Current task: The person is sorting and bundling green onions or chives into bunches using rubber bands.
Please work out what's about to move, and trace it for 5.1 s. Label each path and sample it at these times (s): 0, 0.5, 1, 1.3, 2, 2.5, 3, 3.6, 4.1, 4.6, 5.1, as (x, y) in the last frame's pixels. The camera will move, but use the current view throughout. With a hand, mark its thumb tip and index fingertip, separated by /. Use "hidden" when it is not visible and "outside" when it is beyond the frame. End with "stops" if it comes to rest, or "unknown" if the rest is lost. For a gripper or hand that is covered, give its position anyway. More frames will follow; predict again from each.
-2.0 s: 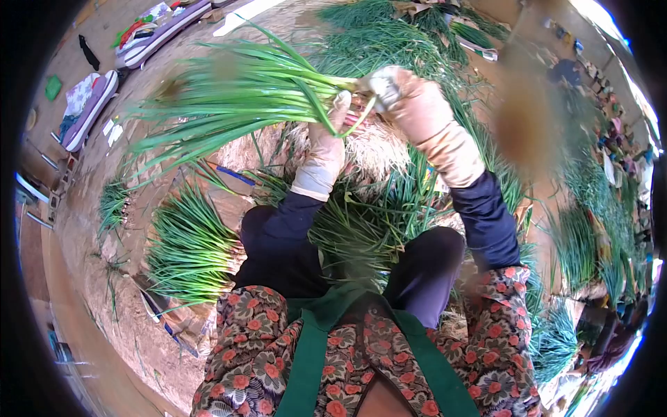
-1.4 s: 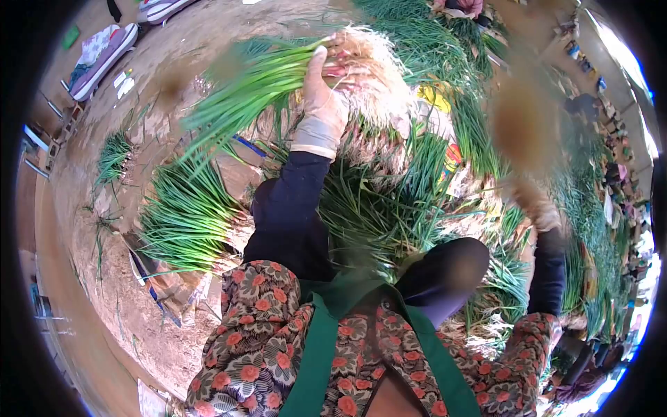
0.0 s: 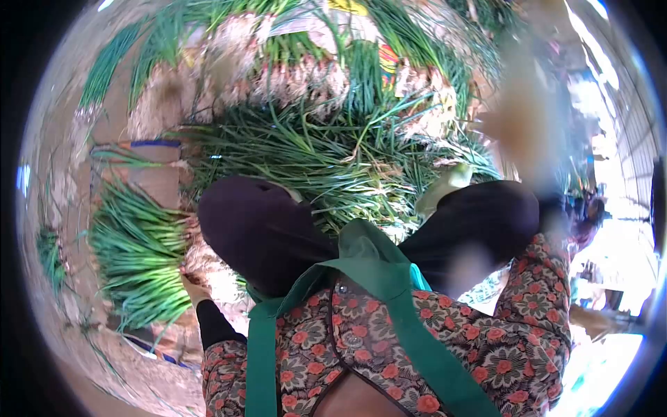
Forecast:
thick bunch of green onions: (158, 263) (179, 162) stops
fanned bunch of green onions: hidden hidden hidden hidden hidden hidden (426, 60) (392, 71) (395, 76) (401, 74) (387, 66)
handful of loose onion leaves: (363, 79) (363, 79) (349, 137) (365, 138) hidden hidden hidden hidden hidden hidden hidden
left hand: (180, 272)/(188, 272) (211, 285)/(216, 278) (136, 203)/(121, 182) (328, 77)/(319, 64) (383, 103)/(389, 88) (347, 148)/(335, 135) (335, 134)/(328, 131) (383, 82)/(381, 82) (395, 101)/(396, 105) (399, 91)/(403, 97) (397, 74)/(398, 84)
right hand: (475, 129)/(471, 126) (397, 85)/(410, 70) (350, 154)/(337, 149) (376, 150)/(380, 145) (404, 186)/(398, 183) (427, 65)/(439, 65) (436, 98)/(437, 82) (391, 96)/(398, 102) (395, 79)/(388, 81) (409, 88)/(408, 88) (417, 77)/(416, 77)

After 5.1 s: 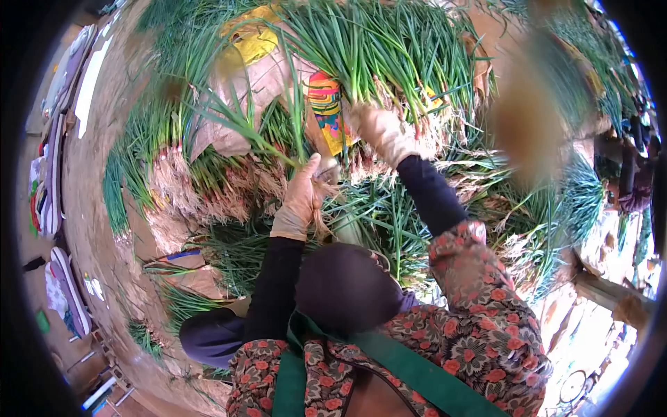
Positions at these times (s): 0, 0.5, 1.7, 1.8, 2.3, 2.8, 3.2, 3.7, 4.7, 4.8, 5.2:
fanned bunch of green onions: (292, 154) (311, 150) (285, 151) (275, 148) (301, 143) (309, 150) (305, 159) (305, 153) (291, 141) (290, 140) (299, 151)
left hand: (312, 154)/(318, 170) (318, 173)/(326, 183) (302, 175)/(309, 173) (289, 166)/(301, 156) (328, 167)/(329, 162) (327, 176)/(332, 178) (325, 184)/(327, 182) (327, 180)/(327, 179) (311, 158)/(317, 149) (317, 161)/(316, 156) (330, 176)/(327, 173)
right hand: (355, 117)/(357, 114) (327, 149)/(325, 157) (328, 156)/(328, 146) (338, 172)/(337, 155) (338, 197)/(337, 187) (349, 144)/(344, 145) (325, 152)/(324, 156) (326, 173)/(330, 173) (345, 123)/(355, 118) (331, 172)/(334, 158) (322, 154)/(317, 161)

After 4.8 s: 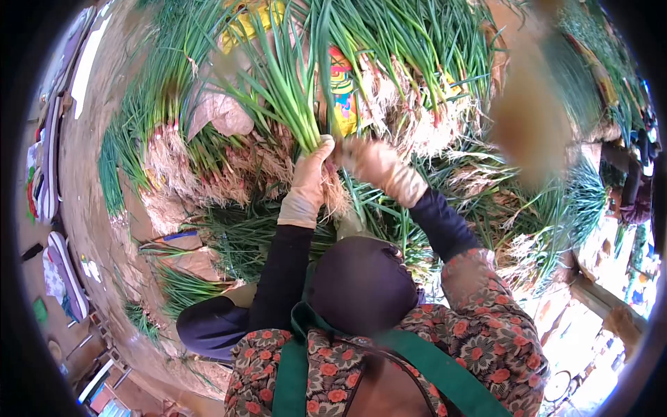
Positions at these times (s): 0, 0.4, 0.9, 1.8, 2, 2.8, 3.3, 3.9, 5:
fanned bunch of green onions: (298, 120) (308, 132) (297, 132) (316, 134) (320, 138) (336, 152) (332, 165) (328, 164) (296, 145)
left hand: (327, 144)/(327, 138) (341, 161)/(338, 157) (316, 160)/(322, 160) (341, 163)/(351, 169) (342, 170)/(352, 178) (348, 180)/(367, 166) (357, 197)/(364, 196) (357, 201)/(360, 195) (330, 171)/(336, 166)
right hand: (343, 157)/(346, 142) (335, 137)/(328, 143) (342, 147)/(340, 146) (351, 144)/(345, 159) (353, 145)/(350, 152) (430, 123)/(427, 123) (375, 176)/(366, 181) (357, 169)/(359, 172) (475, 176)/(469, 175)

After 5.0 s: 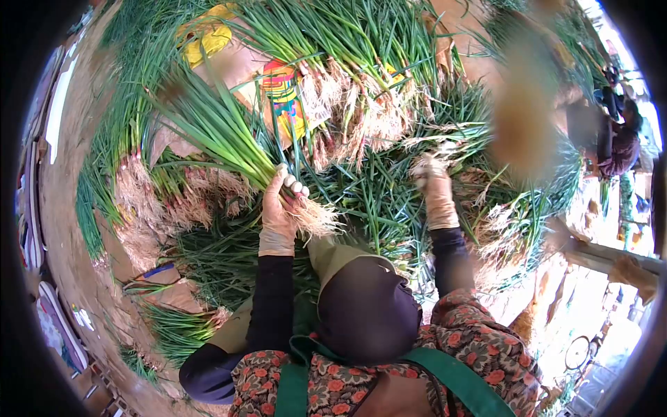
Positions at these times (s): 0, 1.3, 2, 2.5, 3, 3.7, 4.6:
fanned bunch of green onions: (242, 151) (241, 155) (246, 164) (243, 174) (238, 161) (227, 144) (248, 171)
left hand: (277, 171)/(283, 166) (277, 171)/(283, 168) (279, 187)/(288, 186) (280, 198)/(284, 198) (267, 175)/(276, 168) (255, 169)/(267, 156) (282, 197)/(290, 203)
right hand: (430, 153)/(423, 154) (310, 201)/(302, 190) (301, 139)/(295, 145) (280, 180)/(280, 172) (295, 141)/(307, 144) (305, 91)/(310, 81) (292, 170)/(295, 172)

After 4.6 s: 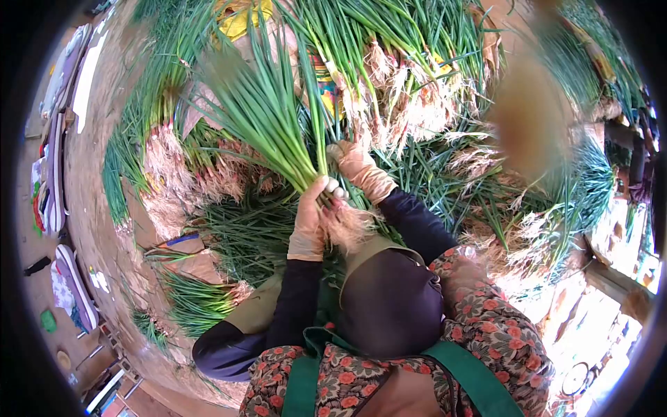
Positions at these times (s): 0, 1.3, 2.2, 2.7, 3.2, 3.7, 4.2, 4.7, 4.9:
fanned bunch of green onions: (287, 148) (282, 139) (268, 140) (283, 138) (261, 142) (248, 144) (246, 118) (253, 117) (253, 116)
left hand: (320, 178)/(328, 186) (307, 167)/(322, 172) (303, 166)/(320, 152) (317, 162)/(325, 158) (292, 179)/(300, 172) (271, 179)/(282, 162) (285, 136)/(293, 126) (293, 142)/(298, 131) (288, 142)/(294, 128)
right hand: (332, 151)/(334, 153) (358, 134)/(354, 129) (339, 89)/(345, 75) (336, 177)/(332, 167) (324, 176)/(330, 174) (349, 149)/(355, 150) (359, 67)/(366, 64) (331, 138)/(324, 125) (332, 92)/(345, 89)

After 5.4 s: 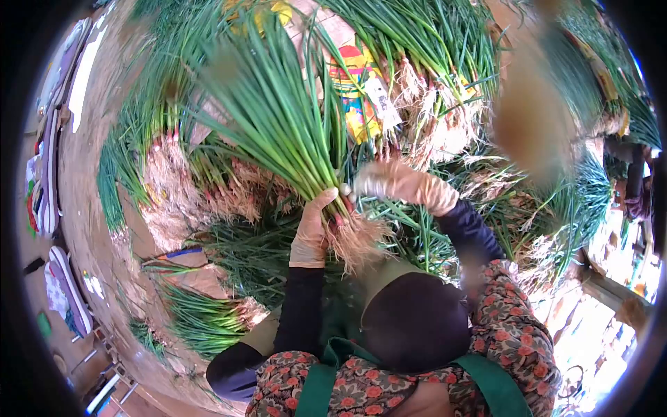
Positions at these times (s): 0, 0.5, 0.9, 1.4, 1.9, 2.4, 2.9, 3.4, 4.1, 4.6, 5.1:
fanned bunch of green onions: (298, 158) (305, 162) (299, 166) (304, 164) (321, 157) (294, 172) (301, 142) (329, 140) (344, 149) (345, 162) (344, 164)
left hand: (332, 193)/(346, 189) (348, 198)/(356, 190) (338, 200)/(346, 192) (339, 202)/(345, 192) (360, 193)/(363, 188) (311, 218)/(325, 180) (327, 182)/(340, 161) (365, 179)/(368, 167) (371, 182)/(375, 169) (375, 192)/(382, 186) (373, 198)/(379, 192)
right hand: (359, 181)/(355, 176) (389, 137)/(383, 137) (376, 136)/(369, 133) (397, 134)/(393, 126) (358, 166)/(362, 163) (377, 81)/(388, 78) (358, 104)/(360, 90) (519, 177)/(533, 163) (394, 211)/(386, 201) (384, 165)/(384, 167) (377, 172)/(374, 176)

